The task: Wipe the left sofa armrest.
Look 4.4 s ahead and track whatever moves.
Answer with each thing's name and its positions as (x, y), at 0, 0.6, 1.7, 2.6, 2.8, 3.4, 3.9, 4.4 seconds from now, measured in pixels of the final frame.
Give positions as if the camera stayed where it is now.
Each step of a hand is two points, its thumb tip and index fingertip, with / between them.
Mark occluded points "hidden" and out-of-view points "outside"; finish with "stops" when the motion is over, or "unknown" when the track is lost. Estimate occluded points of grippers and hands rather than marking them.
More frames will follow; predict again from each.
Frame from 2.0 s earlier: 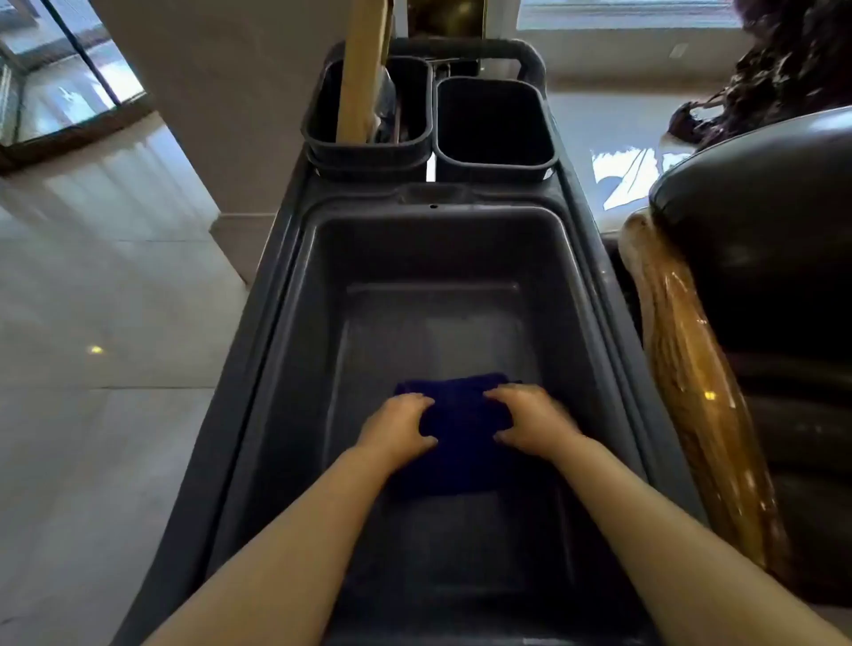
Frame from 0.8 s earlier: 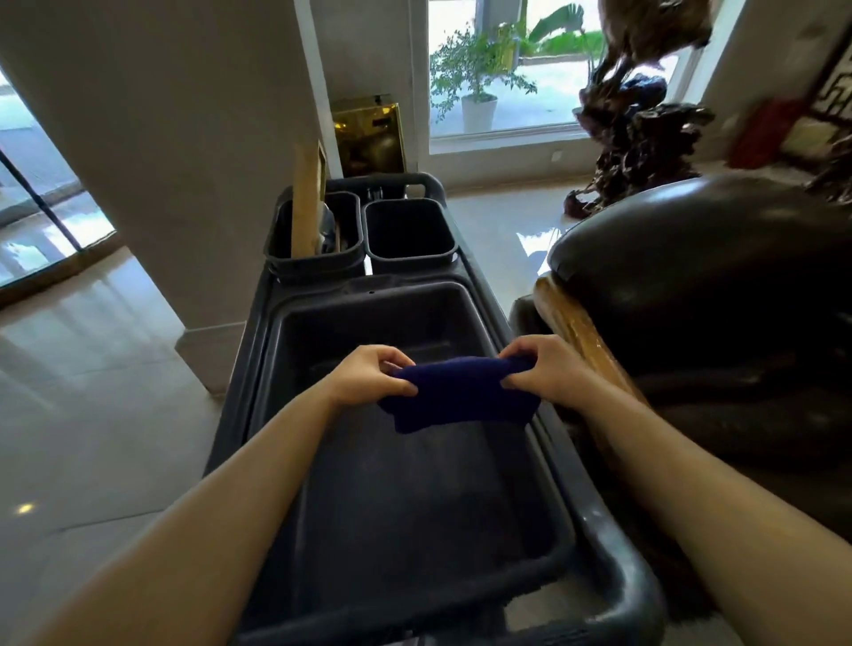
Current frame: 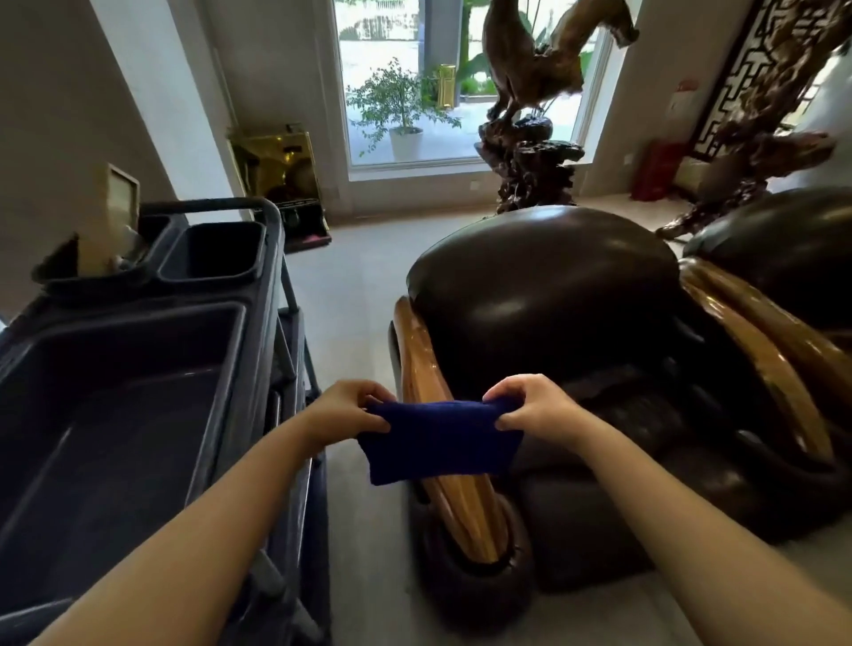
blue cloth: (441, 440) (479, 430) (424, 358) (423, 367) (428, 381) (431, 399) (434, 400) (442, 415)
left hand: (384, 427)/(395, 409) (433, 419)/(441, 407) (395, 347)/(395, 336) (419, 369)/(415, 352) (424, 383)/(421, 364) (430, 415)/(430, 386) (434, 400)/(425, 383) (440, 419)/(434, 397)
right hand: (494, 425)/(479, 403) (520, 423)/(510, 408) (444, 338)/(440, 329) (427, 365)/(424, 351) (433, 380)/(428, 365) (451, 417)/(436, 385) (440, 399)/(442, 379) (449, 413)/(448, 395)

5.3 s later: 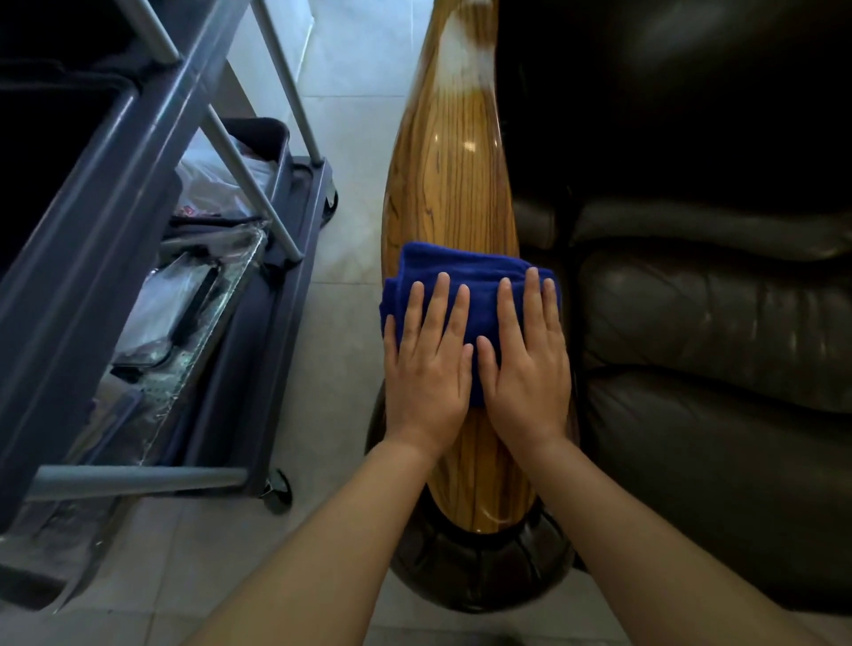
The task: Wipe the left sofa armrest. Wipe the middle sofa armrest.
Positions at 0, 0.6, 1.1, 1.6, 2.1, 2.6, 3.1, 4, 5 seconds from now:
blue cloth: (469, 321) (475, 283) (472, 295) (479, 389) (486, 443) (492, 480) (538, 626) hidden hidden
left hand: (464, 342)/(454, 286) (454, 323)/(454, 244) (467, 319)/(465, 251) (474, 419)/(479, 356) (469, 493)/(477, 425) (457, 535)/(475, 489) (506, 580)/(525, 562) unknown
right hand: (484, 334)/(515, 282) (508, 327)/(518, 247) (496, 311)/(505, 250) (497, 416)/(522, 357) (527, 497)/(520, 426) (528, 536)/(525, 500) (580, 599)/(569, 579) unknown

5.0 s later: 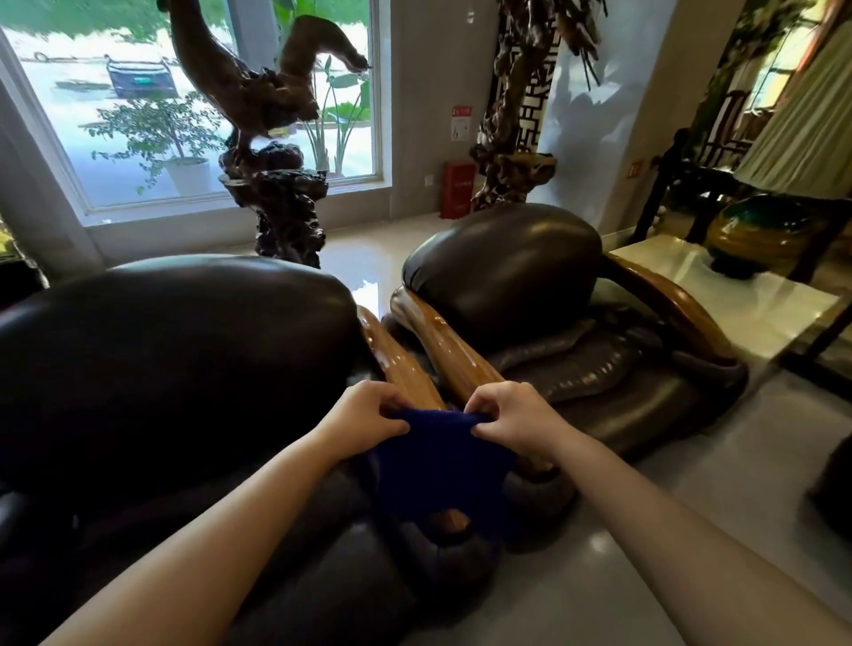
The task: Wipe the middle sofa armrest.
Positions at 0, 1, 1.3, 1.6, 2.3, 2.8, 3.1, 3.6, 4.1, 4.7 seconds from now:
blue cloth: (443, 469) (425, 361) (402, 354) (396, 353) (399, 370) (402, 375) (404, 376) (413, 388) (423, 349) (482, 303)
left hand: (405, 429)/(413, 411) (403, 360)/(410, 348) (377, 336)/(381, 326) (386, 345)/(374, 330) (394, 360)/(384, 347) (394, 368)/(380, 349) (391, 371)/(386, 354) (400, 382)/(401, 378) (407, 344)/(409, 341) (460, 297)/(460, 291)
right hand: (471, 427)/(461, 417) (434, 354)/(428, 348) (402, 331)/(396, 325) (397, 342)/(393, 326) (396, 355)/(390, 343) (400, 364)/(393, 343) (404, 363)/(397, 350) (415, 372)/(412, 376) (433, 339)/(424, 337) (493, 286)/(488, 285)

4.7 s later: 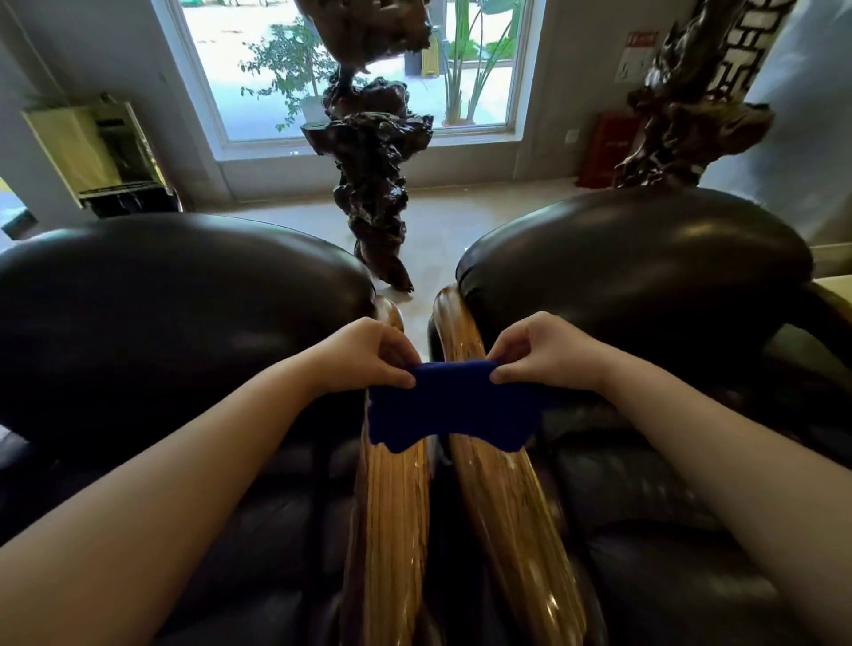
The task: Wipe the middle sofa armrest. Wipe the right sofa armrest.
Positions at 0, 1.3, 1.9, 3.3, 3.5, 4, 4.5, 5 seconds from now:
blue cloth: (455, 402) (517, 454) (489, 417) (475, 373) (485, 378) (613, 288) outside outside
left hand: (413, 382)/(423, 368) (503, 448)/(490, 416) (480, 410)/(469, 386) (466, 361)/(470, 347) (470, 362)/(475, 358) (580, 262)/(589, 253) outside outside
right hand: (488, 375)/(482, 369) (526, 440)/(531, 410) (492, 404)/(496, 381) (482, 358)/(476, 350) (494, 359)/(487, 353) (632, 260)/(619, 250) outside outside

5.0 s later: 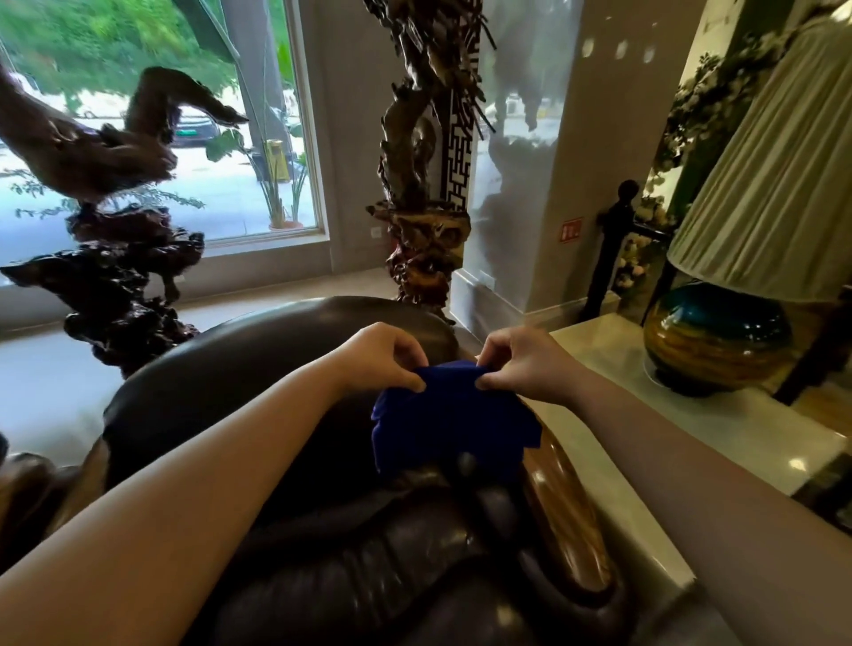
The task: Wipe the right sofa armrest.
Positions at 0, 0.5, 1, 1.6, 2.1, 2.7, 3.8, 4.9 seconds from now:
blue cloth: (451, 420) (535, 349) (571, 388) (532, 420) (522, 424) (500, 398) (491, 381) (544, 281)
left hand: (422, 389)/(430, 373) (512, 331)/(514, 322) (548, 385)/(550, 376) (509, 408)/(498, 396) (514, 418)/(494, 409) (489, 388)/(476, 377) (480, 382)/(476, 371) (521, 278)/(516, 270)
right hand: (475, 382)/(473, 373) (551, 328)/(551, 319) (578, 379)/(580, 370) (541, 396)/(536, 389) (524, 415)/(525, 402) (498, 384)/(502, 372) (499, 378)/(494, 374) (554, 263)/(552, 258)

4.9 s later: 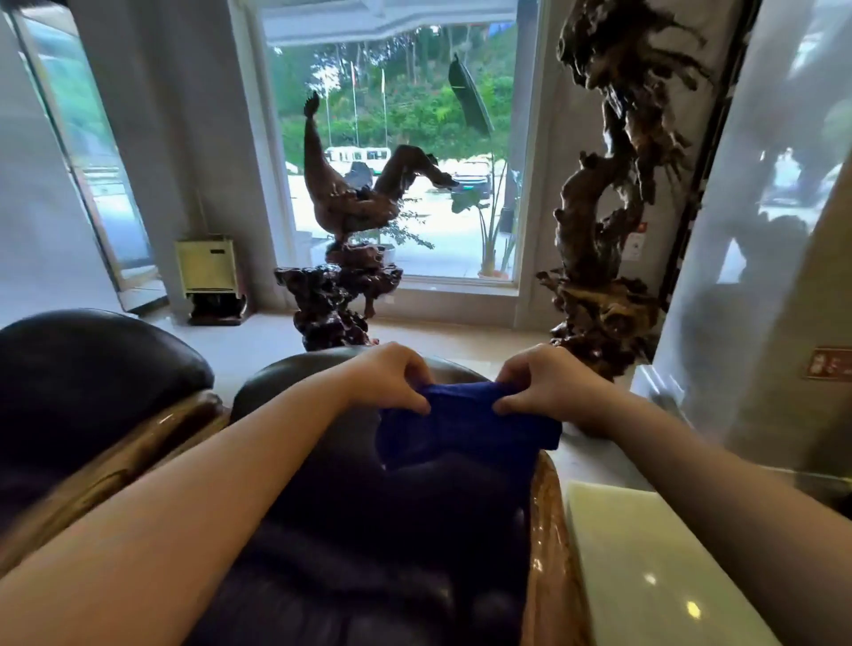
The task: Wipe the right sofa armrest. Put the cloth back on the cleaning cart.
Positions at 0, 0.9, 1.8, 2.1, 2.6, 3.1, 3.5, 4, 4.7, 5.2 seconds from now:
blue cloth: (465, 425) outside outside outside outside outside outside outside outside outside
left hand: (424, 408)/(433, 396) outside outside outside outside outside outside outside outside outside
right hand: (493, 406)/(494, 398) outside outside outside outside outside outside outside outside outside

